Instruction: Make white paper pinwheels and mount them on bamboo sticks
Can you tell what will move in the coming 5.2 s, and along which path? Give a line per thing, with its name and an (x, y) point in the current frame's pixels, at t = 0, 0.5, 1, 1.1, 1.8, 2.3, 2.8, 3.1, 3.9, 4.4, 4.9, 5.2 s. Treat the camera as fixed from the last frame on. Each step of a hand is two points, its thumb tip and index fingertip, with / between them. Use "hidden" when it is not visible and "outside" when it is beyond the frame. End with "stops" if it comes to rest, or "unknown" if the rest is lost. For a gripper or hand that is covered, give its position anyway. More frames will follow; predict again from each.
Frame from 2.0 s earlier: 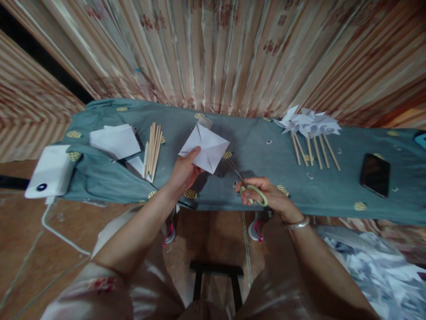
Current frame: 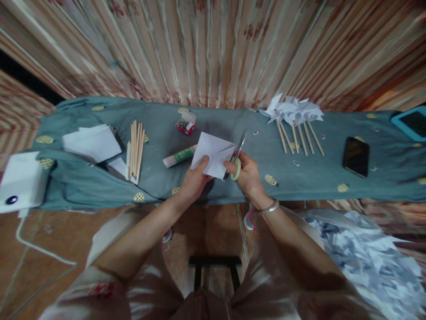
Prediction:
white paper square with diagonal cuts: (213, 156) (192, 140) (194, 142) (195, 142) (195, 143) (195, 144) (197, 145) (198, 146) (198, 146) (200, 147) (202, 149) (202, 150)
scissors with light green handles: (236, 158) (220, 176) stops
left hand: (210, 155)/(212, 153) (189, 140)/(196, 137) (191, 142)/(198, 141) (192, 143)/(199, 141) (191, 145)/(197, 142) (190, 145)/(197, 142) (192, 147)/(200, 143) (194, 148)/(202, 144) (194, 148)/(200, 143) (196, 149)/(203, 145) (198, 150)/(203, 145) (199, 150)/(204, 146)
right hand: (221, 161)/(228, 157) (212, 185)/(214, 187) (210, 186)/(213, 189) stops

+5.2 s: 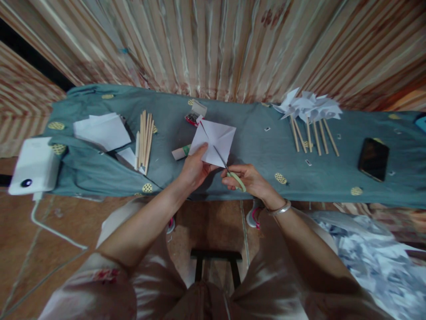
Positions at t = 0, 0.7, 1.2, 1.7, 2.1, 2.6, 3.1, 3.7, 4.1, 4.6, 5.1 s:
white paper square with diagonal cuts: (212, 143) (211, 142) (212, 143) (211, 142) (202, 138) (221, 152) (230, 165) (233, 166) (230, 167) stops
scissors with light green handles: (228, 171) (228, 170) (228, 171) (227, 171) (238, 169) (254, 155) (257, 154) (250, 142) stops
left hand: (209, 143)/(214, 140) (207, 143)/(214, 139) (207, 144)/(215, 139) (207, 142)/(214, 138) (199, 138)/(205, 135) (215, 148)/(222, 145) (223, 161)/(236, 164) (230, 179)/(235, 177) (223, 181)/(228, 175) (217, 183)/(221, 178) (213, 185)/(218, 182)
right hand: (219, 182)/(223, 182) (218, 181)/(223, 182) (218, 182)/(223, 182) (217, 182)/(223, 183) (230, 178)/(236, 171) (256, 163)/(263, 149) (261, 160)/(258, 153) (234, 161)/(241, 148) (231, 161)/(237, 147) (236, 158)/(242, 145) (239, 156)/(244, 145)

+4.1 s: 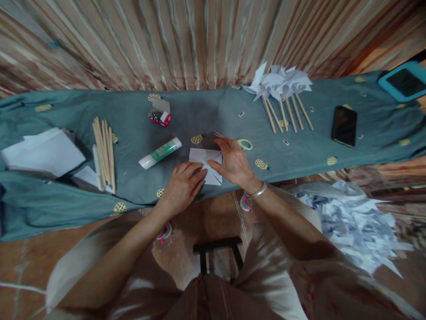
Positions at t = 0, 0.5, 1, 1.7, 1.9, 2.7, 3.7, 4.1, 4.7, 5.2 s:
green and white glue stick: (162, 152) (162, 152) (162, 152) (162, 152) (162, 152) (165, 153) (225, 145) (224, 147) (231, 146) (223, 155)
white glue stick cap: (145, 163) (145, 163) (145, 163) (145, 163) (145, 163) (146, 165) (182, 157) (172, 156) (172, 150) (172, 150)
left hand: (204, 181)/(208, 173) (196, 185)/(201, 179) (193, 189)/(198, 184) (190, 191)/(192, 191) (183, 186)/(180, 188) (158, 160)/(155, 155) (189, 159)/(189, 150) (177, 160)/(179, 146) (211, 190)/(214, 172) (212, 194)/(214, 174)
right hand: (209, 158)/(212, 141) (213, 154)/(217, 138) (216, 151)/(219, 138) (222, 150)/(222, 139) (227, 148)/(223, 138) (222, 145)/(218, 136) (224, 133)/(220, 144) (223, 139)/(219, 145) (209, 160)/(216, 154) (206, 169)/(210, 162)

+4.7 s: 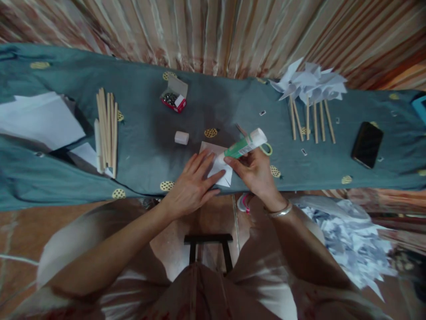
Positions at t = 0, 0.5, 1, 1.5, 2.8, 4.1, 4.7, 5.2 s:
green and white glue stick: (244, 145) (231, 154) (227, 155) (227, 151) (227, 155) (230, 151) (227, 156) (240, 147)
right hand: (224, 158)/(231, 152) (216, 167)/(221, 159) (214, 166)/(218, 158) (213, 164)/(219, 159) (213, 167)/(222, 165) (215, 164)/(223, 159) (216, 166)/(221, 162) (219, 159)/(226, 155)

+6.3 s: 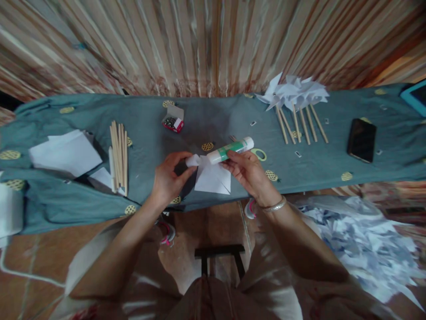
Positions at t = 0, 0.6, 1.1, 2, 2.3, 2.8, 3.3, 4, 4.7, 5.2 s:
green and white glue stick: (230, 150) (224, 154) (222, 155) (213, 161) (189, 152) (178, 151) (177, 155) stops
white glue stick cap: (192, 161) (197, 165) (197, 165) (194, 170) (172, 163) (167, 164) (162, 165) stops
left hand: (194, 165)/(192, 157) (204, 170)/(199, 161) (203, 172)/(199, 162) (202, 172)/(200, 163) (181, 165)/(179, 158) (187, 173)/(184, 158) (216, 193)/(219, 188) stops
right hand: (228, 152)/(227, 154) (220, 157)/(221, 156) (217, 159)/(219, 158) (206, 166)/(207, 166) (220, 161)/(221, 156) (228, 169)/(225, 167) (230, 177)/(220, 175) (220, 186)/(220, 188) stops

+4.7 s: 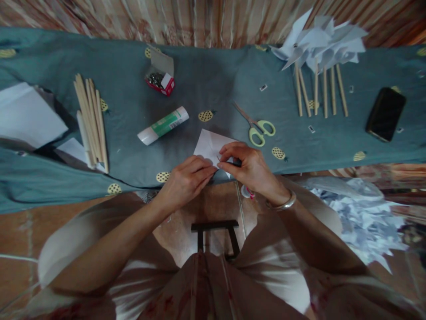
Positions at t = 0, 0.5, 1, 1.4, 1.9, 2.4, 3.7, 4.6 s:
white paper square with diagonal cuts: (214, 151) (214, 151) (214, 151) (213, 150) (214, 150) (214, 152) (206, 150) (208, 154)
left hand: (213, 176)/(219, 172) (213, 174)/(217, 170) (213, 172)/(217, 170) (213, 173)/(217, 171) (213, 174)/(216, 172) (212, 174)/(217, 170) (206, 173)/(209, 170) (207, 179)/(211, 174)
right hand: (219, 163)/(221, 166) (219, 165)/(219, 165) (219, 164)/(216, 162) (219, 166)/(212, 161) (222, 167)/(209, 163) (232, 158)/(218, 141) (228, 168)/(217, 154) (220, 164)/(217, 166)

